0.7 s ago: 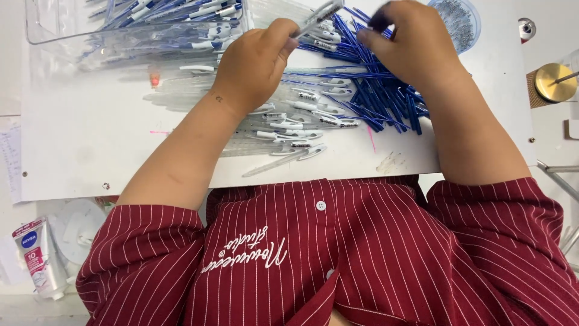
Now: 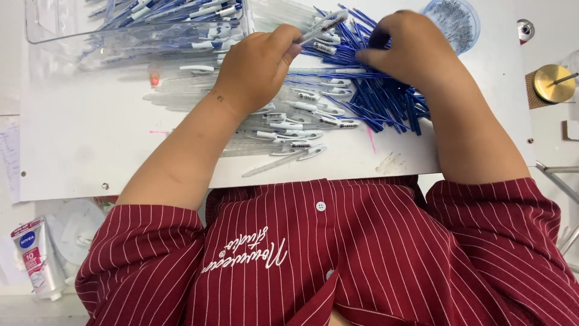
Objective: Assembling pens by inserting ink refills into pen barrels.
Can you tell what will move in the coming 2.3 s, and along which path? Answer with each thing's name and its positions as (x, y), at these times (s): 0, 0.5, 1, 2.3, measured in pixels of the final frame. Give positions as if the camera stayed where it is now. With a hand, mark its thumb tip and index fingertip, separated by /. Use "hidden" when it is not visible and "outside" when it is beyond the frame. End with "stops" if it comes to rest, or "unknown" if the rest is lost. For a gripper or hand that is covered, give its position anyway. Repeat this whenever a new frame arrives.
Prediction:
blue ink refill: hidden (379, 7) (385, 3) (323, 40)
right hand: (358, 50)/(376, 48) (381, 16)/(379, 26) outside (379, 52)/(390, 46)

